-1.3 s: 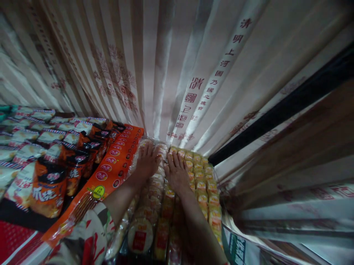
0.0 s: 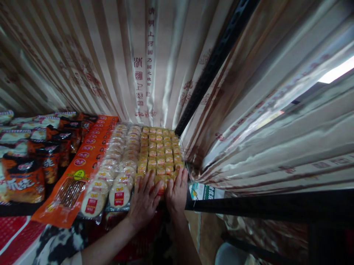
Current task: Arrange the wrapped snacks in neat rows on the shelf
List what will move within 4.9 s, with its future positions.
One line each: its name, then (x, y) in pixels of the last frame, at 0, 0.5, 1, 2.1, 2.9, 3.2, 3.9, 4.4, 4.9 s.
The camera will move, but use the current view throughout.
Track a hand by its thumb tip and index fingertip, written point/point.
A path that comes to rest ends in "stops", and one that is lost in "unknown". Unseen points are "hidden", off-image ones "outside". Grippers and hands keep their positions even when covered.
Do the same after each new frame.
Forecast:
left hand: (159, 197)/(161, 182) (161, 192)/(162, 178) (162, 190)/(165, 177) (156, 200)/(154, 181) (164, 200)/(167, 184) (170, 195)/(174, 181) (171, 192)/(176, 180) stops
right hand: (171, 181)/(182, 169) (170, 173)/(178, 160) (174, 165)/(180, 153) (163, 177)/(174, 166) (174, 181)/(178, 172) (177, 177)/(181, 170) (178, 178)/(177, 177) (183, 166)/(183, 158) (180, 156)/(178, 148)

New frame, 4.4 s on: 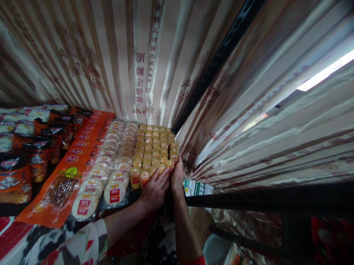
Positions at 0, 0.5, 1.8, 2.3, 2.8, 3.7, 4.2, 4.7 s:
small yellow snack packet with red label: hidden hidden hidden (165, 180) (165, 180) (165, 180) (165, 180) (169, 189)
left hand: (168, 190)/(173, 177) (169, 189)/(173, 177) (168, 188)/(173, 174) (166, 190)/(172, 178) (150, 189)/(143, 175) (151, 201)/(150, 184) (150, 203)/(154, 186) (150, 201)/(155, 187)
right hand: (179, 163)/(178, 155) (176, 153)/(175, 146) unknown

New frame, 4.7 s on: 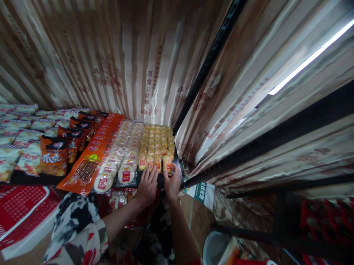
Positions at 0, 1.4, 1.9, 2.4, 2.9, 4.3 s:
small yellow snack packet with red label: (169, 164) (171, 158) (176, 158) (174, 157) (175, 157) (174, 154)
left hand: (154, 182)/(158, 171) (161, 175)/(165, 168) (163, 175)/(167, 167) (167, 168)/(170, 161) (166, 169)/(169, 162) (163, 164)/(165, 159)
right hand: (166, 169)/(171, 163) (168, 163)/(173, 159) (171, 163)/(176, 159) (172, 163)/(176, 157) (171, 160)/(176, 158) (164, 162)/(169, 156)

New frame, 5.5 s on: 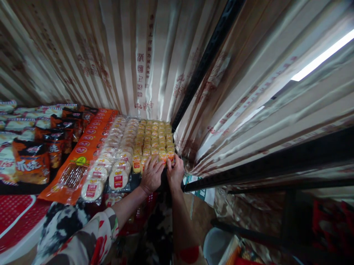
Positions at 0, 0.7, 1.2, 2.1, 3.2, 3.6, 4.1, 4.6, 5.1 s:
left hand: (161, 171)/(166, 166) (166, 171)/(171, 163) (166, 171)/(171, 162) (166, 171)/(170, 162) (165, 170)/(168, 161) (164, 170)/(168, 161) (165, 171)/(169, 163) (145, 192)/(148, 178) (144, 185)/(147, 173)
right hand: (170, 160)/(173, 154) (173, 163)/(171, 155) (175, 156)/(176, 148) (174, 140)/(172, 134) (176, 135)/(171, 131) (177, 134)/(169, 131) (178, 146)/(177, 139) (154, 174)/(152, 170) (151, 170)/(152, 168)

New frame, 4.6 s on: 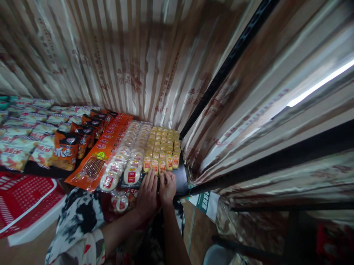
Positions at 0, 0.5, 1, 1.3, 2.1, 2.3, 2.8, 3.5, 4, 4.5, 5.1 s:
left hand: (155, 190)/(159, 177) (155, 184)/(158, 173) (155, 184)/(157, 172) (149, 183)/(151, 168) (155, 178)/(155, 166) (157, 174)/(154, 161) (157, 164)/(154, 153) (160, 162)/(158, 150) (162, 161)/(160, 150) (165, 170)/(164, 158) (162, 173)/(161, 161)
right hand: (164, 175)/(162, 172) (161, 171)/(162, 169) (160, 170)/(160, 169) (159, 170)/(159, 169) (159, 170)/(160, 170) (160, 171)/(159, 170) (163, 171)/(160, 170) (175, 158)/(181, 154) (176, 157)/(182, 152) (178, 161)/(185, 158) (174, 158)/(186, 154)

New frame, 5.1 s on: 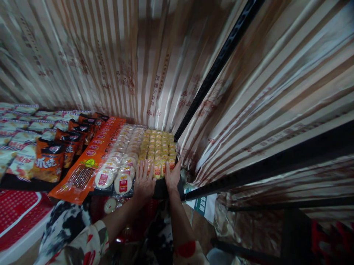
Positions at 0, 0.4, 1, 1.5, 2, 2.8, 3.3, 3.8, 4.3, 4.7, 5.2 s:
left hand: (155, 178)/(154, 165) (155, 173)/(151, 161) (156, 173)/(152, 160) (125, 171)/(123, 159) (117, 166)/(115, 155) (117, 164)/(116, 153) (118, 162)/(117, 153) (118, 163)/(118, 153) (116, 165)/(117, 155) (118, 160)/(119, 150) (114, 164)/(113, 153)
right hand: (168, 162)/(180, 157) (166, 160)/(176, 155) (168, 160)/(177, 155) (135, 178)/(139, 165) (122, 170)/(125, 161) (120, 167)/(123, 157) (120, 164)/(123, 156) (121, 164)/(123, 157) (119, 167)/(121, 157) (122, 161)/(126, 152) (122, 164)/(126, 154)

